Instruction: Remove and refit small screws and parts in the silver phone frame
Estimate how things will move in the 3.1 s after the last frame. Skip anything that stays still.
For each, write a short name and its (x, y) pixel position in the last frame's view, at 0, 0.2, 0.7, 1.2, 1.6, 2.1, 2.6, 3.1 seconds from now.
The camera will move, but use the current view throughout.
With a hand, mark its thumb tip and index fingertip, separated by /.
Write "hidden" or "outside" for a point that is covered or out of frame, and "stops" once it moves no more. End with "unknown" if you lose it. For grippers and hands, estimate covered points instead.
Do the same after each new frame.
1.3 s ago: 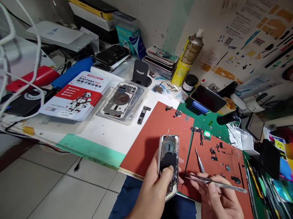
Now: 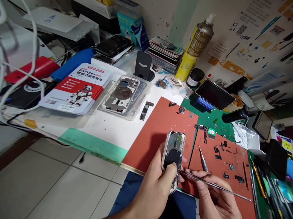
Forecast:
metal tweezers: (216, 186) (215, 186) (214, 184) (214, 184) (217, 187) (221, 196) (218, 199) (217, 201)
left hand: (176, 160)/(181, 156) (176, 160)/(181, 156) (176, 165)/(180, 153) (175, 168)/(181, 160) (176, 165)/(180, 161) (178, 165)/(181, 162) (177, 165)/(182, 163) (177, 164)/(180, 161)
right hand: (198, 181)/(203, 180) (198, 180)/(202, 180) (198, 180)/(202, 181) (196, 180)/(200, 179) (197, 180)/(202, 182) (198, 183)/(204, 185) (195, 185)/(201, 186) (195, 186)/(201, 187)

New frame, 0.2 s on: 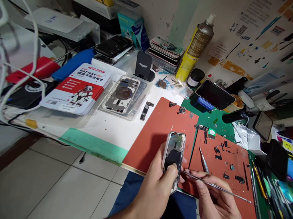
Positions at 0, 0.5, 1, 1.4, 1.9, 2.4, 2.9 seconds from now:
metal tweezers: (215, 186) (214, 184) (214, 184) (217, 188) (222, 196) (218, 200) (217, 201)
left hand: (176, 160)/(181, 156) (176, 165)/(180, 153) (176, 168)/(181, 160) (176, 166)/(180, 161) (179, 165)/(181, 162) (177, 165)/(183, 163) (177, 165)/(180, 161)
right hand: (198, 180)/(202, 180) (198, 181)/(203, 181) (197, 180)/(200, 179) (198, 181)/(203, 182) (199, 183)/(205, 185) (196, 185)/(201, 186) (195, 186)/(201, 187)

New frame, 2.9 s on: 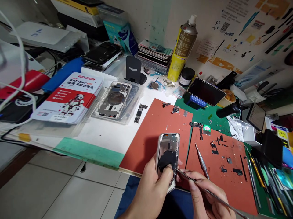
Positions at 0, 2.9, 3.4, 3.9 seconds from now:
metal tweezers: (212, 195) (199, 149) (199, 148) (199, 152)
right hand: (192, 182)/(196, 183) (188, 145)/(184, 141) (188, 145)/(186, 143) (195, 150)/(196, 150)

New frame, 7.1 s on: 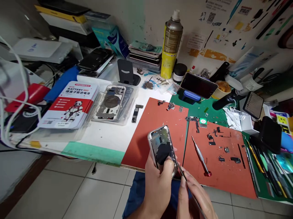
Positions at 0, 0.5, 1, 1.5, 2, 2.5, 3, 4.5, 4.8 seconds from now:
silver phone frame: (163, 152) (164, 151) (164, 151) (164, 151) (164, 150) (164, 151) (165, 151) (168, 162) (167, 161)
metal tweezers: (192, 193) (193, 193) (194, 194) (194, 194) (193, 195) (192, 195) (196, 195) (215, 162) (216, 162)
left hand: (172, 157)/(171, 151) (171, 156)/(170, 150) (173, 156)/(171, 151) (173, 155)/(170, 152) (173, 156)/(170, 155) (172, 155)/(170, 156) (172, 155)/(170, 155) (178, 163)/(181, 167) (174, 160)/(177, 169)
right hand: (180, 181)/(184, 180) (181, 182)/(183, 177) (181, 185)/(183, 178) (181, 183)/(183, 178) (181, 183)/(183, 176) (181, 183)/(183, 175) (186, 180)/(184, 173) (198, 159)/(199, 160) (200, 158)/(202, 159)

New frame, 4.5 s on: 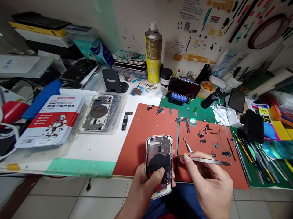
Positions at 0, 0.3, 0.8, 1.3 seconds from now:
metal tweezers: (202, 160) (203, 159) (197, 150) (196, 150)
left hand: (169, 165)/(173, 170) (165, 164)/(170, 172) (166, 163)/(171, 161) (167, 163)/(171, 161)
right hand: (187, 159)/(188, 160) (188, 158)/(190, 159) (191, 151)/(190, 149) (190, 151)/(191, 149)

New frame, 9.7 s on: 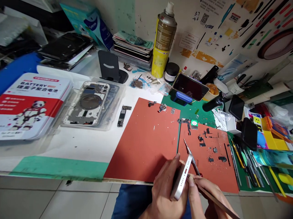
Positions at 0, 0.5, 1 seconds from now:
silver phone frame: (182, 177) (180, 175) (168, 167)
left hand: (183, 178)/(175, 161) (180, 175)/(175, 157) (180, 177)/(179, 174)

